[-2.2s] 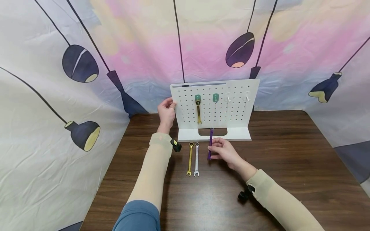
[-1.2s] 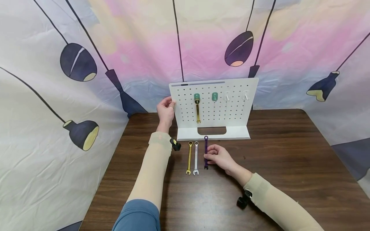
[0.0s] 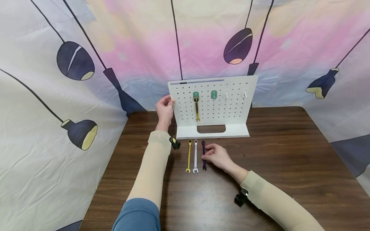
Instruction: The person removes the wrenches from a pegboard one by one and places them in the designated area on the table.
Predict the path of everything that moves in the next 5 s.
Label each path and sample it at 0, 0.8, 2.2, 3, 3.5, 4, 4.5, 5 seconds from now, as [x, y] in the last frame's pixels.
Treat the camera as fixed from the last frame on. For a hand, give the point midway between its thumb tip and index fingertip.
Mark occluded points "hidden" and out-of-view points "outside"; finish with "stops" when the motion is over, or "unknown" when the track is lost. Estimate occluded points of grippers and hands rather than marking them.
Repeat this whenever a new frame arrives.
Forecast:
right hand: [199, 153] [199, 156] [200, 156] [202, 152] [206, 143] [202, 127] [196, 112] [194, 110]

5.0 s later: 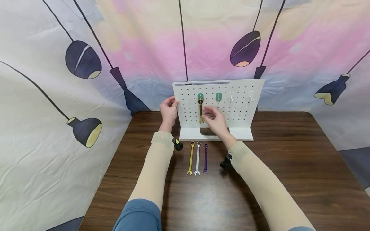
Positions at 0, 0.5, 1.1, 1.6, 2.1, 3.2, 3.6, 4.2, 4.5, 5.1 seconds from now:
large gold wrench: [201, 112] [201, 112] [201, 113] [201, 118] [201, 120] [201, 119] [201, 119] [205, 128] [210, 140] [214, 153]
right hand: [198, 111] [197, 111] [197, 115] [195, 119] [196, 121] [196, 120] [196, 119] [200, 129] [204, 140] [209, 153]

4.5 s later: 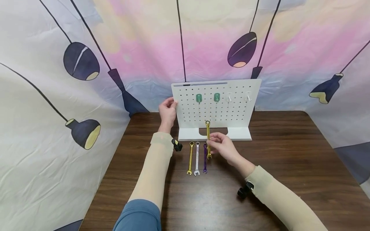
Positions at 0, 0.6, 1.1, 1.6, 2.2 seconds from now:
large gold wrench: [209, 140] [214, 152] [215, 154] [215, 157] [214, 159]
right hand: [203, 140] [209, 153] [210, 155] [210, 157] [210, 158]

